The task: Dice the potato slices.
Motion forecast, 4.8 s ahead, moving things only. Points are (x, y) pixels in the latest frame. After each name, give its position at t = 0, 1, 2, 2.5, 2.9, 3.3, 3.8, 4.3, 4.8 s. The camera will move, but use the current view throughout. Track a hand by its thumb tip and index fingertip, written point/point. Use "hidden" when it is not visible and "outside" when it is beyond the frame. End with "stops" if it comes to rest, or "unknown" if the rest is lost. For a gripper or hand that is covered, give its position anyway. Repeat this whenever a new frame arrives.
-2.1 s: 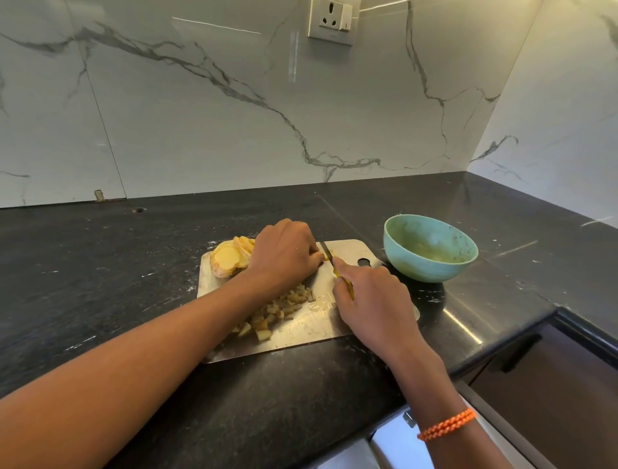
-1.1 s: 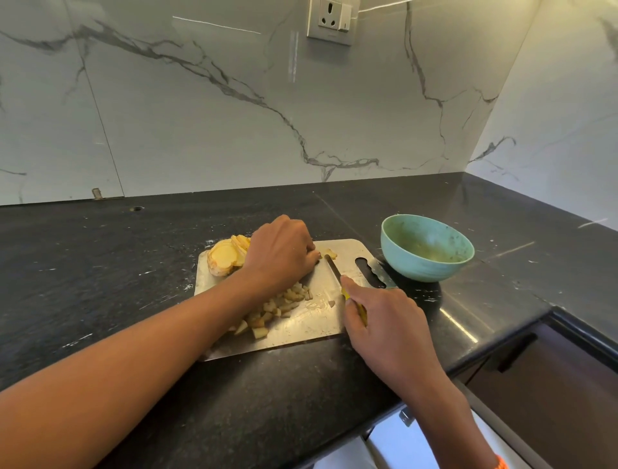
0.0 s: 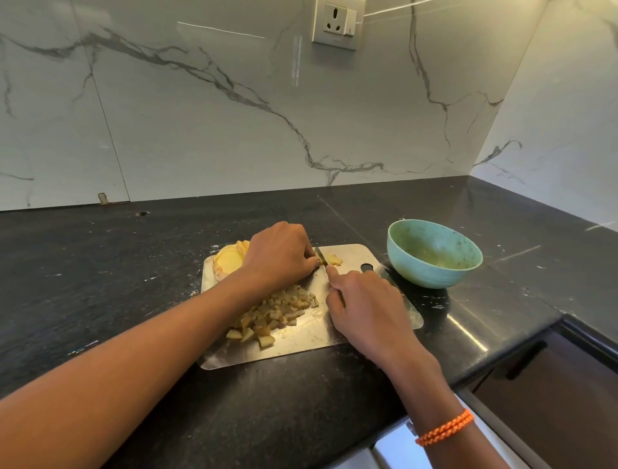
yellow-handled knife: (328, 271) (327, 275) (346, 283) (324, 277) (328, 284) (343, 284) (322, 281) (319, 278) (350, 291)
left hand: (322, 253)/(313, 249) (315, 253)/(309, 246) (314, 250)/(304, 247) (304, 247)/(302, 245) (313, 252)/(302, 252) (312, 253)/(301, 250) (301, 248)/(299, 246) (307, 253)/(299, 255) (308, 252)/(301, 252)
right hand: (331, 279)/(324, 255) (331, 278)/(322, 252) (348, 292)/(340, 258) (325, 282)/(317, 255) (331, 290)/(322, 263) (345, 290)/(338, 259) (322, 282)/(316, 255) (320, 285)/(313, 259) (357, 300)/(348, 270)

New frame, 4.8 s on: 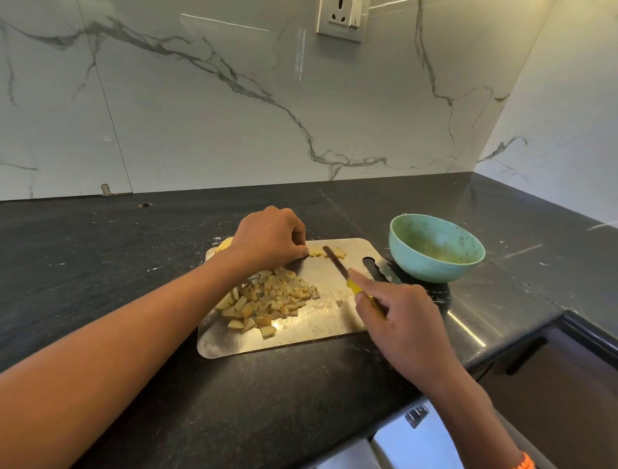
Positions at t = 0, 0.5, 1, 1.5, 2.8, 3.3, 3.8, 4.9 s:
yellow-handled knife: (351, 283) (369, 269) (364, 263) (355, 269) (323, 302) (307, 302) (340, 292) (352, 262)
bunch of cut potato strips: (324, 252) (325, 256) (320, 263) (312, 270) (292, 278) hidden hidden hidden
round potato slice: hidden hidden hidden hidden hidden hidden (261, 250) (284, 239)
left hand: (310, 245)/(303, 245) (308, 237)/(320, 239) (304, 235)/(319, 246) (290, 235)/(312, 240) (285, 234)/(307, 242) (285, 244)/(303, 252) (286, 255)/(290, 251) (281, 232)/(293, 232)
right hand: (358, 292)/(350, 262) (376, 271)/(369, 256) (371, 268)/(367, 253) (365, 276)/(358, 259) (328, 310)/(325, 287) (323, 314)/(317, 288) (361, 306)/(352, 284) (359, 265)/(355, 244)

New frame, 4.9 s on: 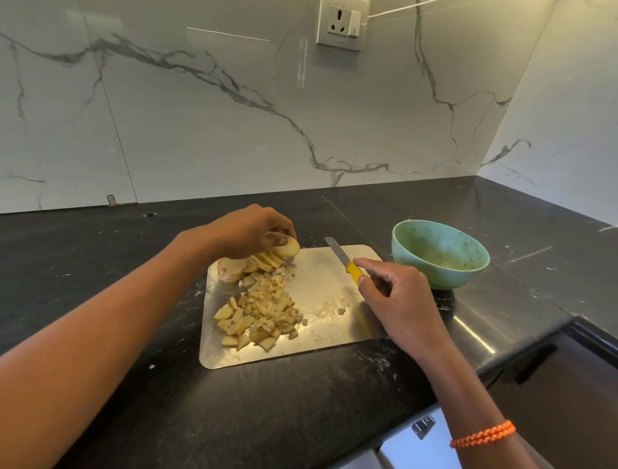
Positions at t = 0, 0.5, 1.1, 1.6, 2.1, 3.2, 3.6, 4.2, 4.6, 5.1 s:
yellow-handled knife: (353, 270) (358, 263) (349, 277) (350, 276) (353, 274) (353, 275) (352, 275) (343, 273) (337, 275) (337, 276)
round potato slice: (286, 248) (313, 262) (318, 280) (321, 283) (317, 268) (318, 270) (319, 270) (321, 261) stops
left hand: (283, 240)/(294, 240) (304, 244)/(322, 242) (325, 268)/(318, 255) (328, 262)/(329, 262) (308, 251)/(305, 251) (307, 258)/(312, 258) (320, 272)/(312, 262) (327, 263)/(307, 261) (327, 263)/(309, 259) (327, 263)/(311, 255)
right hand: (361, 272)/(357, 251) (370, 267)/(368, 247) (352, 281)/(350, 255) (355, 280)/(352, 256) (357, 277)/(356, 254) (357, 279)/(355, 256) (356, 280)/(353, 255) (345, 277)/(340, 250) (339, 281)/(332, 253) (342, 277)/(334, 251)

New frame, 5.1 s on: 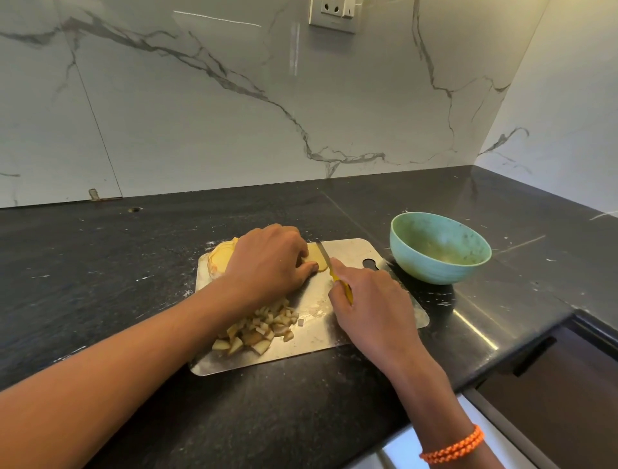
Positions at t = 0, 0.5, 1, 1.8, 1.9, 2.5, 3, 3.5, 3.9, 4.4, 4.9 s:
yellow-handled knife: (334, 273) (331, 269) (351, 300) (332, 274) (332, 274) (346, 301) (337, 272) (326, 271) (341, 297) (334, 272) (322, 271)
right hand: (339, 274)/(331, 246) (331, 274)/(327, 247) (351, 308)/(343, 269) (335, 275)/(325, 248) (335, 274)/(325, 247) (345, 307)/(339, 271) (339, 277)/(332, 247) (329, 274)/(322, 259) (342, 305)/(333, 270) (336, 278)/(328, 248) (327, 276)/(316, 258)

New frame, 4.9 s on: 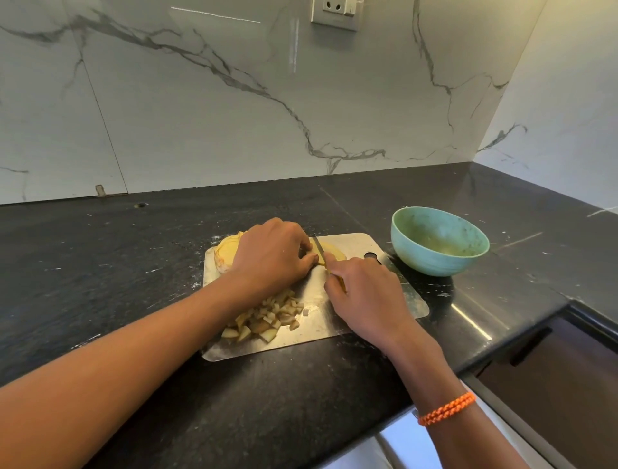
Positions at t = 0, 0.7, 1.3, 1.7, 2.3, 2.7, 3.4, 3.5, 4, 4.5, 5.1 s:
yellow-handled knife: (326, 263) (350, 280) (326, 263) (337, 287) (332, 264) (324, 263) (354, 295) (356, 293) (326, 262) (322, 267) (353, 294)
right hand: (331, 268)/(320, 251) (354, 290)/(347, 259) (328, 264)/(319, 243) (338, 294)/(329, 260) (335, 267)/(327, 241) (328, 264)/(319, 240) (356, 304)/(346, 272) (359, 302)/(351, 271) (329, 265)/(320, 241) (324, 271)/(315, 247) (357, 304)/(348, 273)

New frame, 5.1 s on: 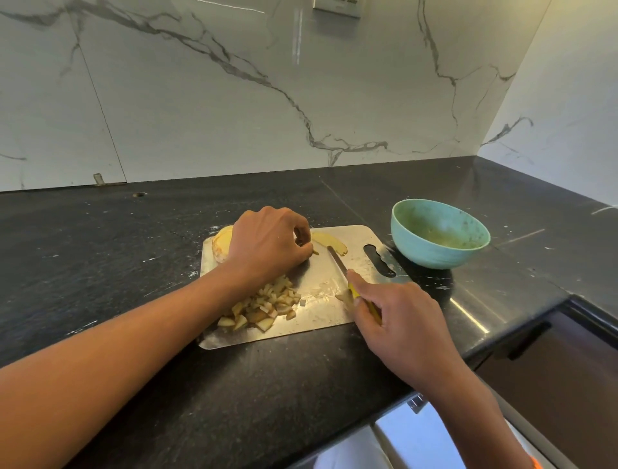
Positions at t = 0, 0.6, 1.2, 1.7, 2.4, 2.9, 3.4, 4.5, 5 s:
yellow-handled knife: (351, 285) (322, 256) (320, 260) (344, 285) (331, 269) (361, 294) (360, 248) (359, 261) (357, 263)
left hand: (316, 236)/(306, 231) (303, 232)/(300, 227) (317, 235)/(308, 230) (316, 231)/(309, 232) (323, 241)/(316, 238) (325, 243)/(315, 239) (324, 236)/(328, 236) (337, 241)/(331, 233) (341, 241)/(340, 230)
right hand: (354, 295)/(345, 264) (325, 260)/(318, 235) (323, 267)/(311, 243) (347, 294)/(336, 264) (335, 275)/(323, 249) (365, 306)/(354, 274) (366, 255)/(360, 227) (362, 262)/(355, 237) (361, 264)/(353, 238)

